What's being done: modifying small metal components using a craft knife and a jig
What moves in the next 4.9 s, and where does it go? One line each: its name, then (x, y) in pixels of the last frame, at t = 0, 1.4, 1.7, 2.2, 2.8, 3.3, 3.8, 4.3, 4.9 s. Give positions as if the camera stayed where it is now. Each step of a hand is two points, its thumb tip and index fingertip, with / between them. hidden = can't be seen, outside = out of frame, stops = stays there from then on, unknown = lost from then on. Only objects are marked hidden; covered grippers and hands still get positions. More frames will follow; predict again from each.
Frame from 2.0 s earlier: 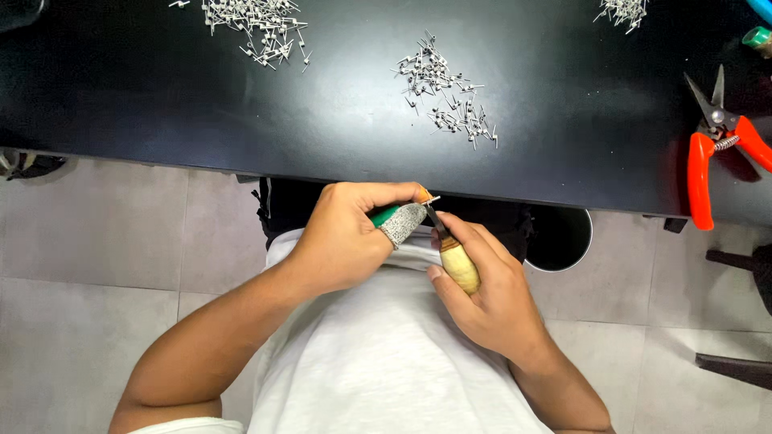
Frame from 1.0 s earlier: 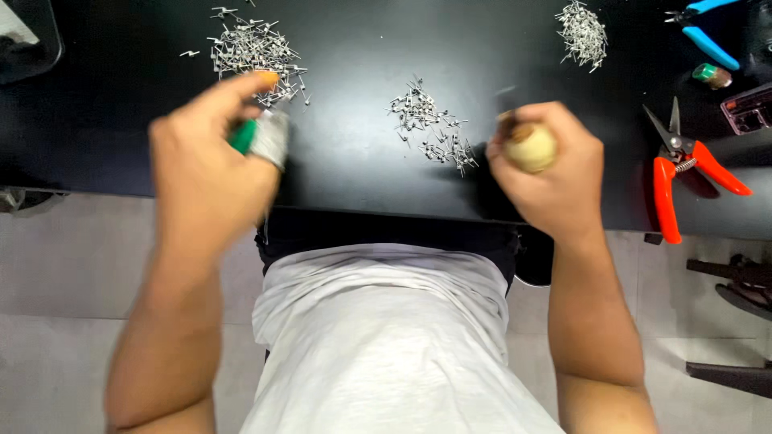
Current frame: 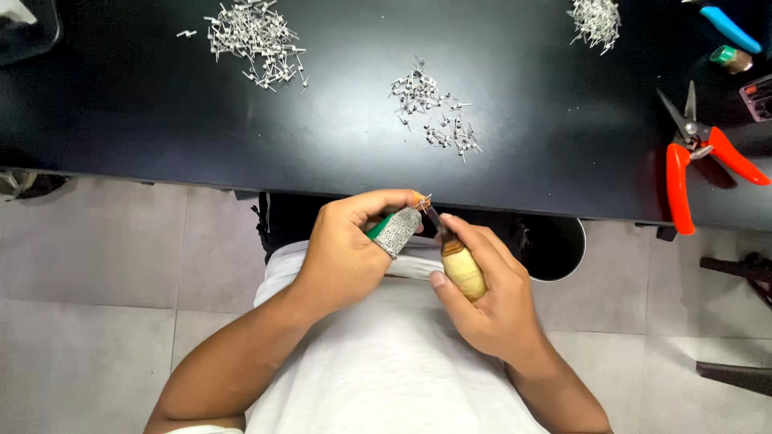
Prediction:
craft knife with bulbous yellowish handle: (456, 254) (451, 257) (450, 260) (449, 260) (451, 263) (457, 258) (453, 262) (447, 267) (478, 284)
small metal pin component: (426, 200) (427, 204) (427, 208) (423, 209) (422, 208) (416, 205) (416, 214) (408, 225) (405, 275)
left hand: (417, 225)/(427, 203) (404, 216)/(422, 206) (408, 223)/(425, 206) (396, 229)/(421, 209) (399, 227)/(421, 211) (402, 232)/(411, 206) (365, 245)/(411, 217) (398, 229)/(407, 222) (392, 306)/(395, 296)
right hand: (437, 271)/(446, 216) (435, 267)/(438, 220) (435, 270)/(435, 224) (434, 274)/(435, 225) (435, 277)/(437, 229) (440, 274)/(441, 227) (437, 278)/(437, 229) (434, 278)/(429, 234) (473, 300)/(458, 273)

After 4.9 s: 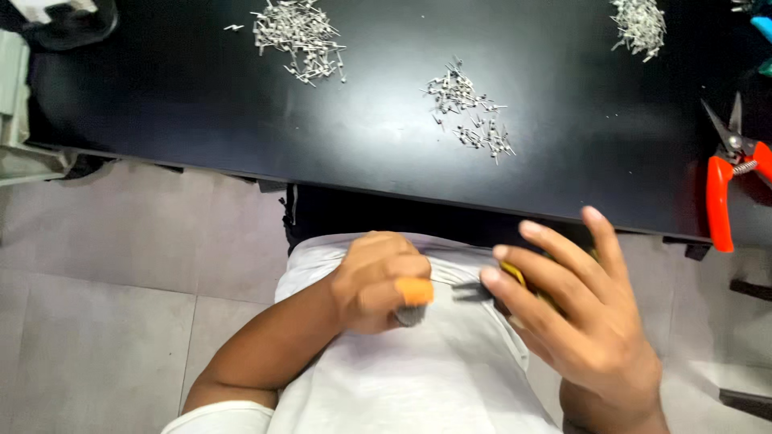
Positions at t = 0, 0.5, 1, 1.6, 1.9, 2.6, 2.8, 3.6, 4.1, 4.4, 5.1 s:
craft knife with bulbous yellowish handle: (509, 285) (491, 310) (592, 218) (503, 136) (566, 129) (596, 76) (582, 86) (534, 130) (581, 213) (551, 227) (469, 255)
green-handled jig: hidden hidden hidden (300, 83) (312, 98) (392, 191) (396, 195) (407, 211) (405, 216) (404, 219) (401, 224)
small metal pin component: (433, 272) (430, 332) hidden hidden hidden hidden hidden hidden hidden hidden hidden
small metal pin component: hidden hidden hidden hidden hidden hidden hidden hidden hidden (488, 228) (444, 199)
left hand: (422, 301)/(423, 292) (426, 325)/(420, 324) (373, 228)/(377, 224) (316, 70)/(320, 23) (332, 82)/(332, 41) (425, 181)/(432, 153) (453, 203)/(467, 187) (432, 197)/(444, 186) (461, 224)/(484, 227) (451, 225)/(480, 231) (434, 221)/(447, 195)
right hand: (502, 301)/(489, 273) (486, 306)/(467, 302) (542, 209)/(584, 169) (504, 142)/(496, 125) (545, 145)/(548, 122) (524, 93)/(554, 67) (522, 102)/(552, 80) (528, 150)/(532, 120) (509, 224)/(546, 192) (485, 233)/(513, 214) (450, 269)/(456, 221)

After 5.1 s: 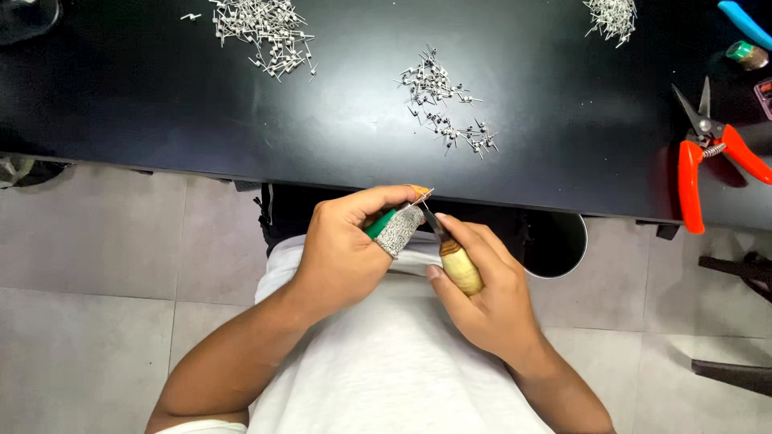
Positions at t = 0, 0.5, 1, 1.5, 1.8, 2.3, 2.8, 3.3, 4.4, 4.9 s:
craft knife with bulbous yellowish handle: (452, 252) (451, 251) (452, 257) (448, 259) (449, 259) (450, 258) (455, 257) (447, 263) (473, 302) (469, 235)
small metal pin component: (425, 197) (430, 192) (428, 201) (421, 208) (417, 203) (417, 205) (418, 207) (410, 218) (409, 319) (422, 191)
left hand: (414, 219)/(427, 193) (399, 204)/(422, 195) (396, 207)/(424, 201) (406, 222)/(423, 209) (381, 233)/(416, 215) (382, 241)/(414, 205) (398, 218)/(420, 217) (403, 227)/(407, 219) (401, 311)/(390, 307) (415, 195)/(415, 195)
right hand: (434, 267)/(438, 218) (436, 264)/(438, 217) (435, 267)/(437, 221) (434, 270)/(435, 222) (433, 279)/(434, 229) (435, 276)/(434, 226) (437, 273)/(438, 225) (436, 276)/(430, 229) (468, 298)/(446, 291) (462, 251)/(449, 196)

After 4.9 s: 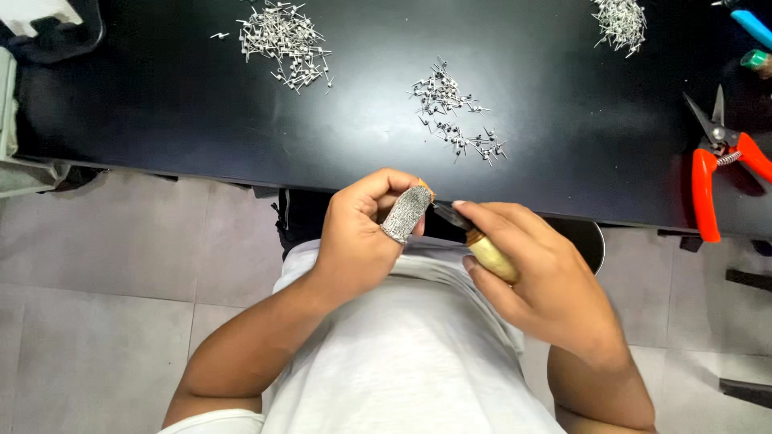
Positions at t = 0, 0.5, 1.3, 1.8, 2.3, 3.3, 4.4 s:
craft knife with bulbous yellowish handle: (479, 242) (477, 238) (500, 263) (482, 307) (618, 169) (501, 109) (565, 96)
green-handled jig: hidden hidden hidden hidden (307, 146) (352, 171) (369, 204)
small metal pin component: (433, 199) (434, 197) (426, 268) (418, 328) hidden hidden hidden
left hand: (426, 203)/(426, 203) (427, 203)/(429, 201) (419, 285)/(416, 259) (411, 322)/(399, 322) (335, 118)/(322, 95) (383, 155)/(383, 134) (399, 201)/(401, 170)
right hand: (472, 258)/(459, 205) (472, 254)/(457, 203) (496, 267)/(483, 233) (479, 301)/(456, 299) (549, 184)/(612, 118) (498, 138)/(500, 110) (541, 125)/(553, 96)

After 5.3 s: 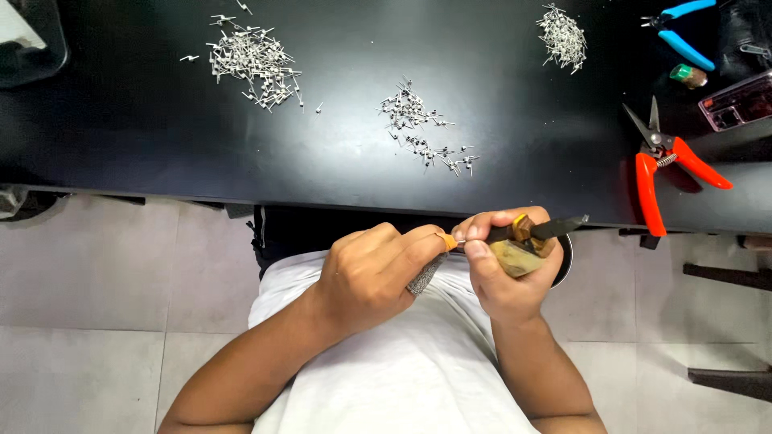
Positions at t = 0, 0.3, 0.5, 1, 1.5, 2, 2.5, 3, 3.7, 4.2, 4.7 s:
craft knife with bulbous yellowish handle: (526, 245) (516, 249) (478, 238) (439, 266) (444, 266) (438, 268) (437, 267) (436, 271) (436, 271) (433, 268) (440, 266)
small metal pin component: (461, 242) (459, 243) (436, 211) (411, 212) (417, 220) (413, 218) (413, 209) (412, 217) (404, 215) (407, 222) (410, 217)
left hand: (419, 238)/(451, 243) (423, 239)/(452, 242) (416, 224)/(436, 217) (405, 235)/(412, 213) (395, 241)/(416, 218) (400, 239)/(414, 216) (369, 235)/(401, 209) (380, 224)/(404, 218) (383, 238)/(401, 216) (367, 253)/(403, 220) (372, 242)/(398, 218)
right hand: (470, 241)/(497, 226) (461, 242)/(487, 229) (438, 252)/(469, 211) (424, 280)/(425, 233) (431, 291)/(426, 246) (424, 286)/(424, 237) (426, 282)/(427, 234) (423, 278)/(424, 235) (422, 288)/(418, 240) (418, 287)/(419, 241) (426, 282)/(425, 234)

